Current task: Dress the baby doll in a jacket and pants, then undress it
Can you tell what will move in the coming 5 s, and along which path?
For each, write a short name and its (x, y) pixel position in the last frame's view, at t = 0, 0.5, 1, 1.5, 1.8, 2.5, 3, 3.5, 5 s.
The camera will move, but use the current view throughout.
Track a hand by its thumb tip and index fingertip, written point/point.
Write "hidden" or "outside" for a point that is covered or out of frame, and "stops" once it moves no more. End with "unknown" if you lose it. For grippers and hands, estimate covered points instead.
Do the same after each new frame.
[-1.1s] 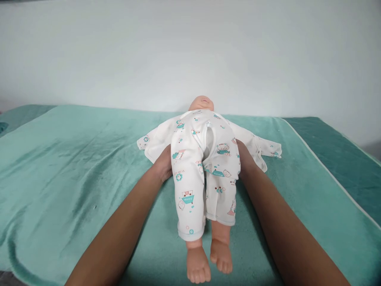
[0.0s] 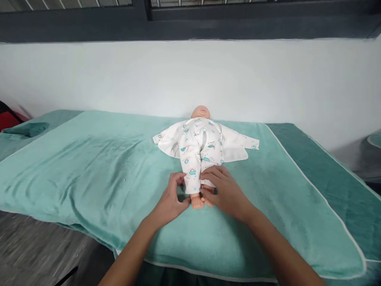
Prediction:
white printed baby pants: (201, 156) (201, 157) (201, 166) (203, 157) (204, 157) (203, 168) (203, 167) (200, 165) (202, 168)
left hand: (188, 196)/(187, 175) (186, 187)/(190, 188) (174, 200)/(177, 203) (207, 185)/(209, 179) (205, 182)/(206, 183) (205, 209)/(208, 213) (195, 184)/(193, 189) (189, 209)/(190, 206) (189, 162)/(192, 156)
right hand: (204, 188)/(200, 182) (194, 189)/(199, 193) (206, 193)/(206, 198) (220, 186)/(218, 187) (221, 188)/(220, 191) (226, 213)/(228, 217) (217, 170)/(217, 173) (194, 207)/(196, 199) (215, 163)/(209, 158)

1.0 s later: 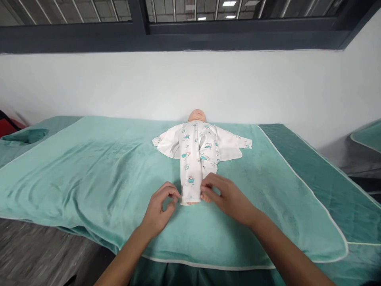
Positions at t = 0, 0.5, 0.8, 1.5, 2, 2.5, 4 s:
white printed baby pants: (198, 162) (200, 155) (201, 155) (201, 164) (201, 164) (198, 161) (200, 165)
left hand: (175, 196)/(178, 199) (205, 182)/(207, 176) (203, 179)/(204, 179) (204, 202)/(206, 206) (194, 181)/(192, 186) (189, 204)/(190, 201) (188, 162)/(191, 156)
right hand: (204, 188)/(204, 192) (217, 182)/(215, 183) (217, 183)/(216, 185) (222, 205)/(224, 209) (214, 167)/(213, 170) (193, 201)/(195, 194) (212, 162)/(207, 157)

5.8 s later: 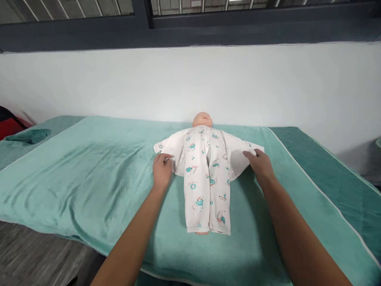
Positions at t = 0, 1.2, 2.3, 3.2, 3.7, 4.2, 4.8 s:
white printed baby jacket: (233, 152) (206, 146) (206, 149) (206, 149) (206, 149) (206, 149) (207, 156)
left hand: (167, 161)/(171, 157) (179, 142)/(179, 145) (186, 232)/(191, 237) unknown
right hand: (243, 151)/(245, 156) (207, 129)/(207, 124) (213, 161)/(219, 172) unknown

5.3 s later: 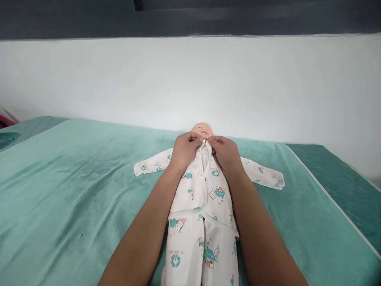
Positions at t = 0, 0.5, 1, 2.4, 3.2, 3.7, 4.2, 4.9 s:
left hand: (204, 138)/(203, 140) (204, 139)/(204, 140) (206, 144)/(204, 140) (199, 159)/(197, 160) (205, 157)/(206, 158) (206, 160)/(204, 152) (202, 164)/(204, 159) (204, 182)/(198, 182)
right hand: (208, 139)/(207, 141) (206, 142)/(205, 143) (203, 149)/(203, 145) (209, 159)/(211, 163) (204, 165)/(207, 160) (202, 168)/(203, 163) (203, 173)/(207, 163) (203, 178)/(216, 192)

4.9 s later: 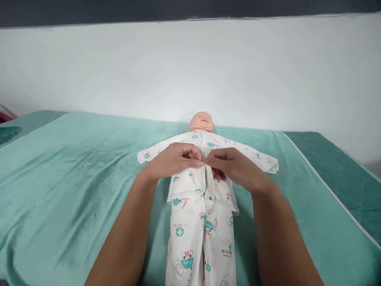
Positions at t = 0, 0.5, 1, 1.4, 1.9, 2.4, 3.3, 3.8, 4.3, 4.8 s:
left hand: (204, 163)/(199, 164) (205, 159)/(203, 159) (209, 164)/(205, 159) (209, 163)/(203, 161) (204, 163)/(202, 160) (198, 167)/(199, 160) (195, 143)/(205, 133) (195, 143)/(206, 132) (195, 143)/(208, 137) (194, 143)/(206, 137)
right hand: (204, 160)/(216, 172) (202, 156)/(213, 170) (204, 150)/(212, 164) (205, 150)/(210, 162) (205, 150)/(210, 161) (204, 152)/(209, 161) (211, 142)/(207, 136) (207, 142)/(201, 138) (207, 142)/(203, 136) (212, 140)/(205, 138)

